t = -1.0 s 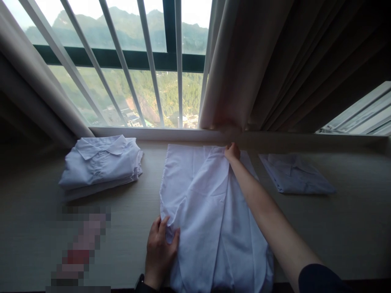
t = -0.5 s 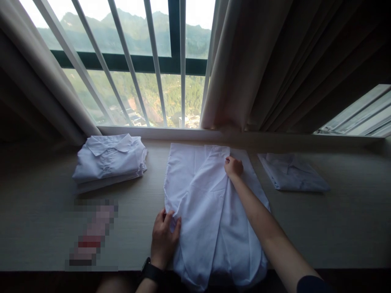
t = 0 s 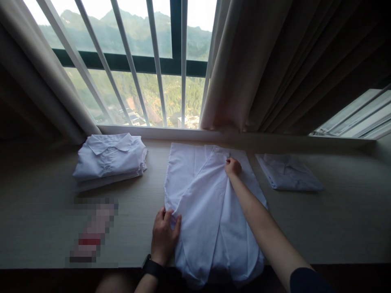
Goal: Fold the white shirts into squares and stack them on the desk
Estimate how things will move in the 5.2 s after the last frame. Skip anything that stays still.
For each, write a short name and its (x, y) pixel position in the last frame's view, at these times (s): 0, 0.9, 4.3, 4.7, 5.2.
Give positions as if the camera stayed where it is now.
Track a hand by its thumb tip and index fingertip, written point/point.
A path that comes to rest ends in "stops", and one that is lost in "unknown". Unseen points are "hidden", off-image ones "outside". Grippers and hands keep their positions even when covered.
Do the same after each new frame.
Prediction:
white shirt: (214, 210) (215, 210) (231, 217) (229, 217) (232, 222)
left hand: (179, 217)/(175, 212) (180, 218)/(175, 208) (190, 260)/(192, 239) (193, 265)/(199, 246) (196, 277)/(198, 254)

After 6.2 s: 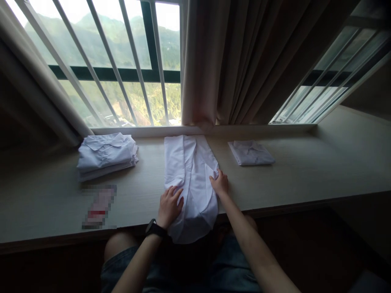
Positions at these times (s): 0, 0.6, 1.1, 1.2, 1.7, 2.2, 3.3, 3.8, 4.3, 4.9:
white shirt: (191, 187) (193, 184) (192, 181) (193, 182) (195, 181) (193, 182) (195, 180) (188, 183) (189, 184) (190, 179)
left hand: (181, 198)/(183, 189) (200, 162)/(202, 157) (192, 148)/(189, 150) (192, 148)/(190, 148) (193, 148)/(195, 147) (188, 145)/(189, 146) (199, 162)/(199, 156) (196, 164)/(197, 159) (195, 163)/(196, 156) (189, 161)/(188, 156)
right hand: (211, 176)/(217, 169) (211, 172)/(213, 169) (212, 171)/(211, 172) (212, 170)/(212, 172) (215, 168)/(215, 173) (217, 168)/(218, 171) (218, 162)/(219, 156) (183, 160)/(179, 153) (205, 146)/(203, 143) unknown

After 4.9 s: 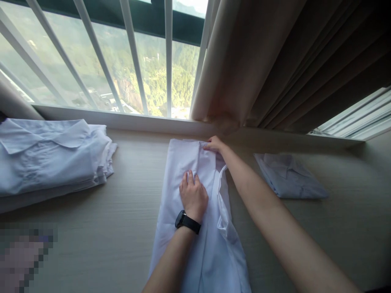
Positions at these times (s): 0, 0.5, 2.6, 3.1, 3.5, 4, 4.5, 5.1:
white shirt: (199, 221) (200, 221) (203, 253) (201, 276) (202, 283) (199, 271) (203, 282) (197, 272)
left hand: (200, 185)/(197, 174) (209, 188)/(206, 173) (216, 191)/(211, 183) (222, 246)/(210, 243) (217, 245)/(205, 233) (218, 250)/(200, 222) (204, 266)/(195, 239) outside

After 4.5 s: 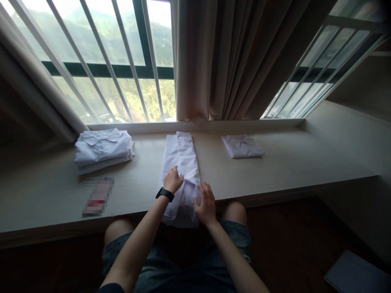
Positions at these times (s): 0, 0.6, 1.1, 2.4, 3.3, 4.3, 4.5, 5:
white shirt: (181, 180) (180, 181) (181, 180) (181, 180) (180, 171) stops
left hand: (182, 176)/(178, 169) (166, 195)/(166, 194) (171, 197)/(173, 199) (184, 186)/(187, 177) (183, 185)/(186, 174) stops
right hand: (197, 198)/(199, 185) (188, 190)/(187, 178) (195, 188)/(190, 182) (191, 169)/(188, 166) unknown

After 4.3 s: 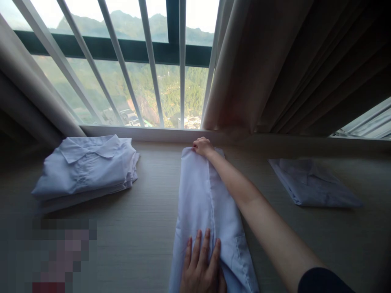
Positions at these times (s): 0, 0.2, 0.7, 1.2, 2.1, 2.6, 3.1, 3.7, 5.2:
white shirt: (210, 228) (210, 228) (210, 230) (210, 234) (213, 258) outside (203, 278) (244, 271) (243, 278)
left hand: (222, 266)/(221, 241) (222, 266)/(221, 242) (222, 266)/(221, 241) (220, 270)/(224, 243) outside outside (124, 263)/(114, 259) (159, 207)/(165, 203) (148, 292)/(145, 288)
right hand: (193, 148)/(195, 148) (198, 152)/(201, 150) (203, 146)/(206, 141) (202, 157)/(206, 148) (230, 219)/(231, 213) (272, 238)/(269, 233) (263, 271)/(260, 265) outside (239, 270)/(232, 244)

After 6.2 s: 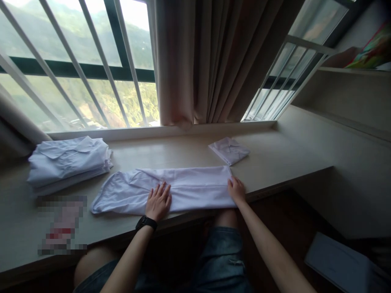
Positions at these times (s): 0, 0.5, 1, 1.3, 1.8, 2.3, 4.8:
white shirt: (168, 190) (169, 190) (169, 190) (172, 193) (173, 193) (174, 191) (152, 194)
left hand: (170, 196)/(171, 185) (170, 196)/(171, 185) (168, 195)/(167, 184) (150, 179)/(153, 169) (158, 181)/(161, 177) (180, 191)/(179, 181) (182, 214)/(181, 209)
right hand: (229, 181)/(230, 177) (232, 179)/(235, 181) (234, 180)/(235, 182) (232, 182)/(235, 182) (233, 181)/(236, 183) (230, 181)/(231, 182) (168, 192)/(168, 183)

